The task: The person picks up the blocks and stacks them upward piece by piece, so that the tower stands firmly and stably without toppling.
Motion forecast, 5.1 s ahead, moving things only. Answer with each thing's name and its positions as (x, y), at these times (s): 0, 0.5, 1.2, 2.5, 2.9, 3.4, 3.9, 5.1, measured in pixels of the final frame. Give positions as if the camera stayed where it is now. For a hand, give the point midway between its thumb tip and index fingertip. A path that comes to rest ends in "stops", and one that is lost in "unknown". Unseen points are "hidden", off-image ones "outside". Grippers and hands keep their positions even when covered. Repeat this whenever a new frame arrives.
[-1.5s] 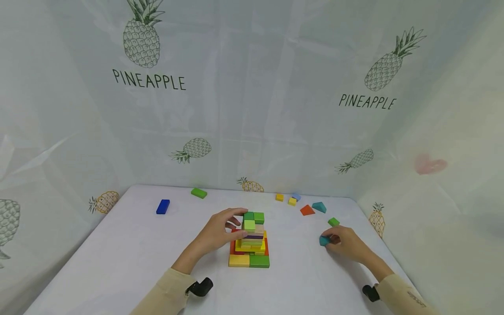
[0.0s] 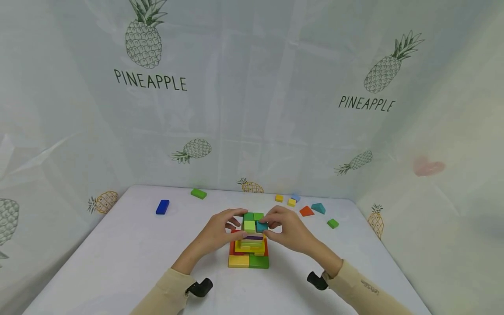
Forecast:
yellow square block: (291, 202) (291, 202) (291, 202) (291, 202) (292, 204) (286, 210) (286, 213) (255, 212)
right hand: (262, 231) (260, 232) (261, 232) (290, 205) (290, 208) (289, 213) (288, 217) (254, 216)

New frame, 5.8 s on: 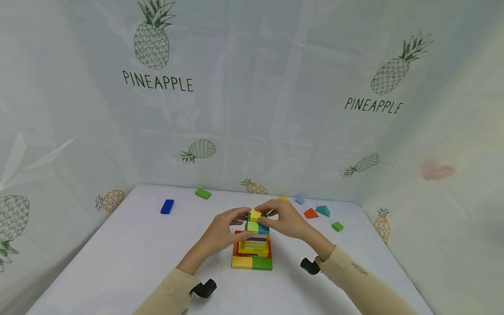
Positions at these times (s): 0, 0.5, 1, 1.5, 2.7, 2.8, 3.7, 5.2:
golden yellow square block: (283, 199) (283, 199) (283, 199) (283, 199) (282, 201) (282, 201) (281, 213) (263, 215)
right hand: (257, 219) (256, 218) (256, 218) (279, 203) (283, 206) (283, 207) (282, 216) (261, 220)

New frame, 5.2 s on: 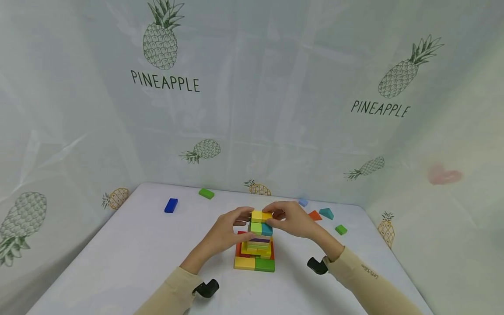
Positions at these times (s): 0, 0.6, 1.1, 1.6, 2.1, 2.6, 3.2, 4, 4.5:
light blue square block: (303, 202) (303, 202) (303, 202) (302, 205) (299, 209) (296, 209) (286, 212) (265, 228) (264, 227)
right hand: (265, 221) (297, 206) (304, 206) (303, 210) (301, 213) (298, 212) (286, 216) (264, 232) (267, 234)

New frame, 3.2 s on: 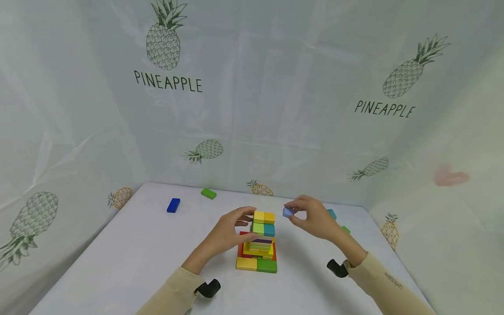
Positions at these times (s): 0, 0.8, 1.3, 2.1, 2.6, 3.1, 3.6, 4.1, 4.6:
light blue square block: (288, 213) (268, 228) (267, 228) (259, 226) stops
green square block: (346, 229) (346, 229) (346, 229) (346, 229) (346, 229) (346, 229) (346, 229) (343, 231) (315, 220)
right hand: (289, 216) (267, 233) (269, 235) (263, 234) (271, 229) (330, 220) (347, 231) (346, 233) (318, 224)

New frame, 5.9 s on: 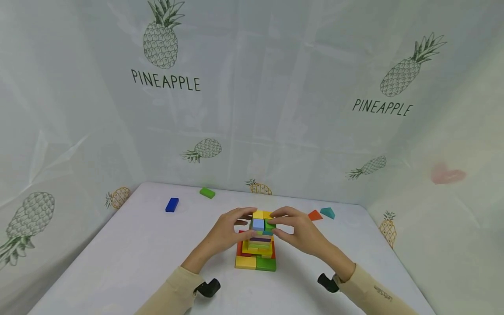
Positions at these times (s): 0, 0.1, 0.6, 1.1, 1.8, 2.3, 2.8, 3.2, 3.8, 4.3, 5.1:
red-orange triangular block: (315, 215) (315, 215) (315, 215) (315, 215) (313, 218) (304, 214) (272, 206) (264, 211) stops
right hand: (272, 232) (271, 232) (275, 227) (315, 215) (319, 221) (309, 217) (277, 209) (267, 214) (265, 214) (284, 209) (329, 213)

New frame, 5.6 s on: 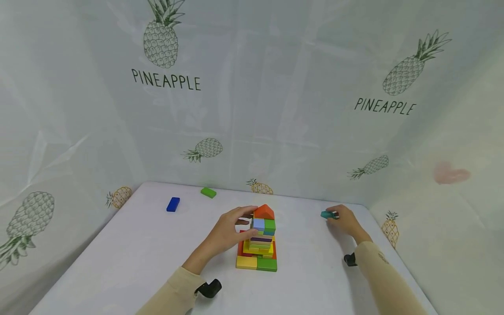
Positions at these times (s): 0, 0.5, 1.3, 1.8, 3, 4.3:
teal triangular block: (328, 214) (321, 218) (286, 218) (269, 223) (264, 221) (264, 221)
right hand: (332, 219) (327, 220) (292, 224) (274, 227) (269, 220) (269, 221)

